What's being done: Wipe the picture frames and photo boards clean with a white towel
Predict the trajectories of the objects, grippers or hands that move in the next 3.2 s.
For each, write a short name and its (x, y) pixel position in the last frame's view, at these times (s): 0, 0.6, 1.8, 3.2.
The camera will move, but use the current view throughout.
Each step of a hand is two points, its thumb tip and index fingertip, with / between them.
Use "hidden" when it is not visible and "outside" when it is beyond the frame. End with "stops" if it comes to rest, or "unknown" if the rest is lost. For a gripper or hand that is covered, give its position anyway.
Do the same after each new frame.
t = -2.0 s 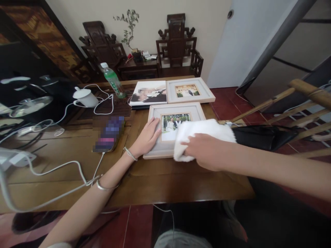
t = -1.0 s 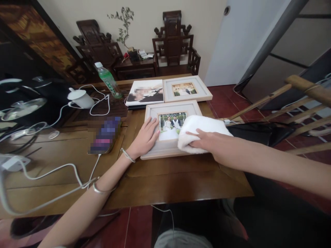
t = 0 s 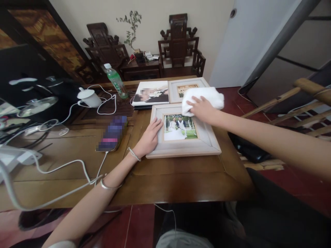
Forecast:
white towel: (202, 100) (202, 142) (195, 120) (193, 111)
right hand: (195, 112)/(189, 114) (212, 155)/(196, 159) (197, 133)/(178, 130) (194, 124)/(182, 125)

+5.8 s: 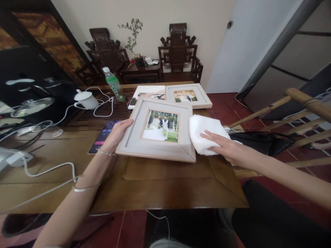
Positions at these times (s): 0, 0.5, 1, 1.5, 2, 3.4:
white towel: (208, 134) (209, 146) stops
light wooden frame with green garden photo: hidden hidden (199, 85) (212, 87) (207, 89) (186, 92)
right hand: (226, 150)/(206, 152) (213, 96)/(198, 104) (237, 86)/(230, 79) (249, 91)/(245, 84) (241, 92)/(237, 86) (203, 94)/(205, 93)

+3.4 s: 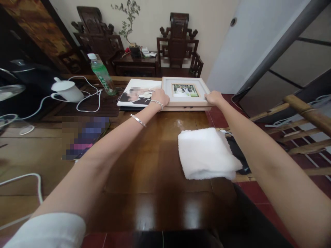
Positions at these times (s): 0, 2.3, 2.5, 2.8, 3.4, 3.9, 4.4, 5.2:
white towel: (207, 154) (203, 142) (202, 135) (230, 126) (230, 124) (222, 126) (191, 134) (195, 128)
white wedding portrait photo board: (140, 93) (124, 85) (126, 96) (131, 120) (162, 147) (168, 139) stops
left hand: (167, 97)/(167, 94) (90, 87)/(92, 87) unknown
right hand: (202, 93)/(204, 93) (207, 150)/(201, 153) (217, 142)/(209, 142) (234, 116)/(249, 125) (228, 114)/(255, 122) (217, 118)/(231, 122) (191, 140)/(186, 143) (193, 144)/(189, 143)

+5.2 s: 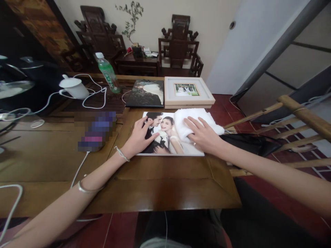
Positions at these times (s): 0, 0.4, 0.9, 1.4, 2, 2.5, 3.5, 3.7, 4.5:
white towel: (197, 124) (221, 115) (222, 112) (216, 111) (201, 139) (208, 125) (222, 99) (197, 127) (190, 138)
right hand: (194, 139)/(190, 138) (228, 90)/(222, 89) (225, 101)/(230, 94) (228, 101)/(226, 102) (206, 136)/(208, 134) unknown

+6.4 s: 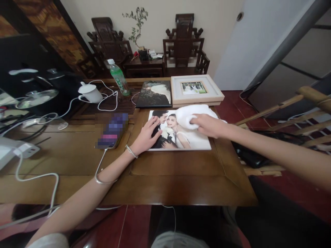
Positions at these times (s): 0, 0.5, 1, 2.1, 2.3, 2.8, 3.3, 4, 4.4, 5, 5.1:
white towel: (197, 117) (203, 135) (197, 118) (195, 119) (200, 138) (198, 117) (203, 140) (201, 149) (190, 118) (189, 145) (189, 138)
right hand: (201, 126)/(192, 129) (213, 150)/(198, 153) (197, 128)/(189, 130) (196, 131)/(187, 134) (203, 155)/(191, 155) (201, 128)/(189, 129) (203, 152)/(192, 155) (200, 168)/(186, 165) (192, 132)/(179, 131) (193, 164)/(181, 166) (191, 156)/(178, 156)

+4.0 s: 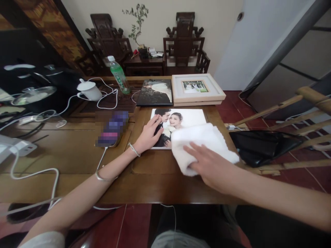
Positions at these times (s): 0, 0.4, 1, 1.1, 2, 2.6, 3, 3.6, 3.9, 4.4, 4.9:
white towel: (202, 147) (191, 117) (191, 144) (191, 137) (196, 141) (189, 130) (192, 137) (172, 137) (192, 131) (165, 108) (203, 112)
left hand: (164, 128)/(164, 118) (163, 128)/(164, 118) (163, 128)/(164, 118) (163, 128)/(164, 118) (162, 128)/(164, 118) (162, 128)/(164, 118) (162, 128)/(164, 118) (146, 117)/(155, 109) (164, 127)/(166, 118) (163, 128)/(168, 123) (164, 129)/(167, 120)
right hand: (202, 167)/(188, 164) (193, 131)/(180, 130) (195, 163)/(182, 165) (193, 155)/(179, 155) (195, 161)/(179, 157) (188, 150)/(175, 146) (190, 154)/(175, 151) (174, 158)/(164, 158) (191, 144)/(177, 144) (159, 116)/(153, 116) (205, 117)/(196, 118)

